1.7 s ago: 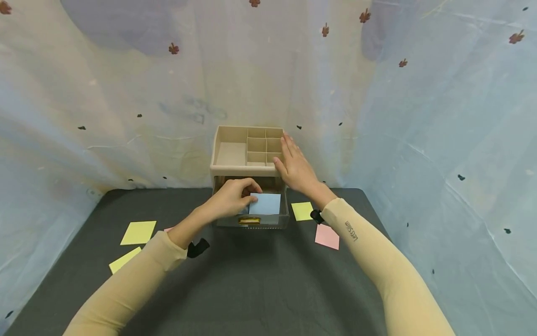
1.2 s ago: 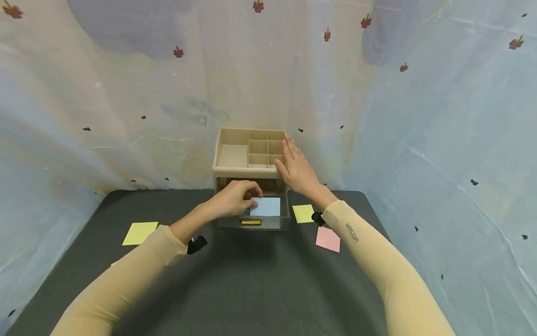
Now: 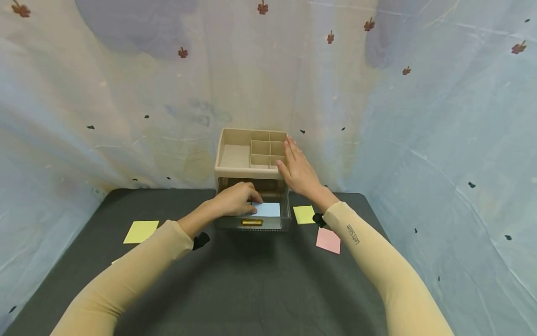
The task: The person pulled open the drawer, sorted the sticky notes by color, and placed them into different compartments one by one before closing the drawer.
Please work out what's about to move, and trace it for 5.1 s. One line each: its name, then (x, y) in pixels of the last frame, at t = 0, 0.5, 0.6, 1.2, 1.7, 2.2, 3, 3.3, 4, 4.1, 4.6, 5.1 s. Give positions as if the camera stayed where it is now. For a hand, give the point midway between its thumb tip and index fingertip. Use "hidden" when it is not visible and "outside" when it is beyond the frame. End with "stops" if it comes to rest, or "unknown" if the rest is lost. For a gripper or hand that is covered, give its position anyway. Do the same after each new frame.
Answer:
clear drawer with gold handle: (253, 214) (253, 214) (253, 214) (253, 214) (253, 214) (253, 214) (252, 212) (252, 212) (253, 208) (253, 207) (253, 204) (252, 200)
left hand: (255, 210) (258, 204) (258, 201) (257, 194) (257, 214) (246, 242) (246, 231) (246, 228) (248, 222) (248, 221) (248, 216) (249, 211)

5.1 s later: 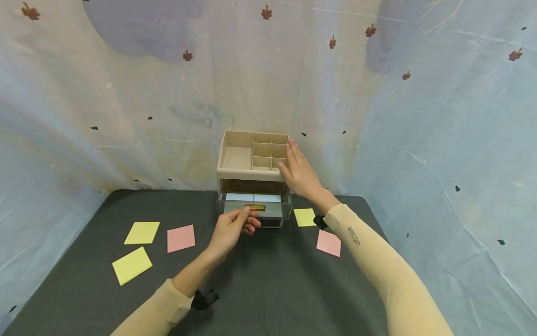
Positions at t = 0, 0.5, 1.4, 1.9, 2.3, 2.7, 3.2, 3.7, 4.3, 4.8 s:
clear drawer with gold handle: (254, 202) (255, 199) (255, 193) (254, 190) stops
left hand: (251, 212) (251, 207) (251, 197) (251, 192) (251, 190) (251, 188) (250, 189) (245, 200) (244, 208) (248, 206)

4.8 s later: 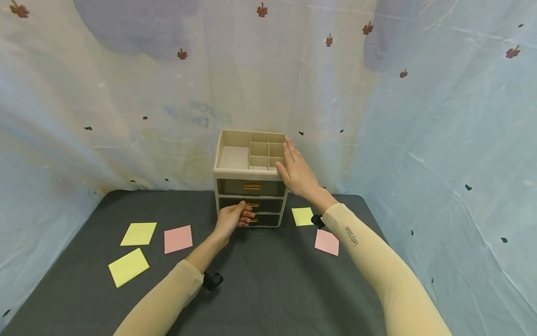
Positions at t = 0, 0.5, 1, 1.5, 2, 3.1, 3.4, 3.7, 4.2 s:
clear drawer with gold handle: (251, 205) (251, 205) (251, 206) (251, 209) (251, 215) (249, 226) stops
left hand: (245, 206) (245, 206) (246, 208) (245, 212) (245, 221) (243, 238) (242, 242) (242, 245) (243, 246)

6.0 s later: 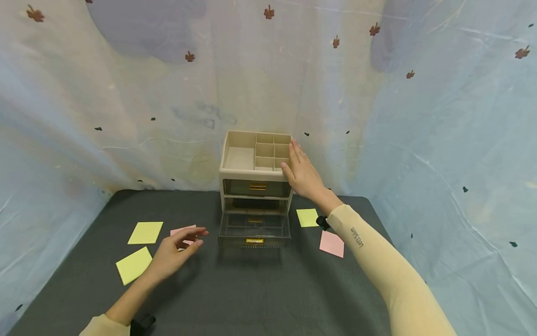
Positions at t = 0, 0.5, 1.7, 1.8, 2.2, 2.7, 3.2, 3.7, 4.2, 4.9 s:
pink sticky note pad: (184, 236) (184, 236) (184, 238) (184, 238) (184, 238) (183, 238) (183, 238) (184, 239) (184, 236) (189, 219)
left hand: (199, 237) (187, 231) (179, 237) (178, 238) (178, 239) (176, 237) (173, 231) (173, 230) (172, 227) (173, 213)

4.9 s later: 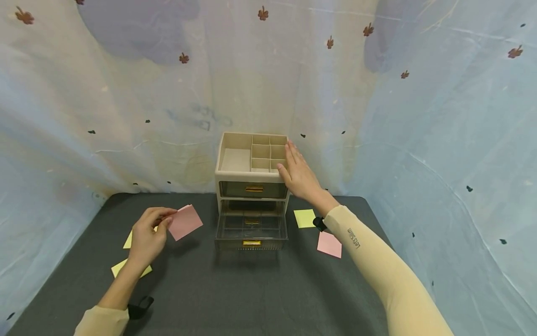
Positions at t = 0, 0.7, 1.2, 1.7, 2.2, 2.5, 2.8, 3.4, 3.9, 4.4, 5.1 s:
pink sticky note pad: (185, 222) (197, 210) (215, 206) (234, 211) (251, 220) (260, 225) (265, 229) stops
left hand: (168, 216) (180, 204) (199, 200) (221, 205) (241, 213) (252, 218) (258, 220) (264, 225) (264, 224) (263, 224) (260, 228)

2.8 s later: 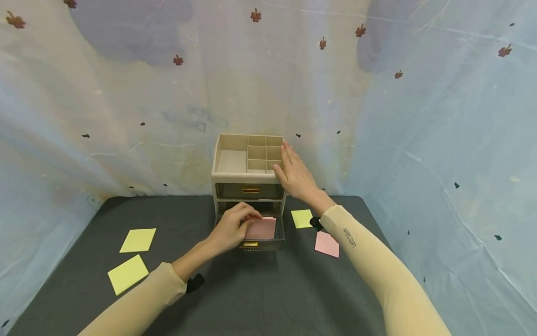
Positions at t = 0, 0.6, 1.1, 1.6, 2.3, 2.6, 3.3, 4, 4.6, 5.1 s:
left hand: (254, 221) (260, 226) (260, 225) (259, 225) (257, 229) (257, 229) (256, 218) (236, 193) (216, 164) (218, 163)

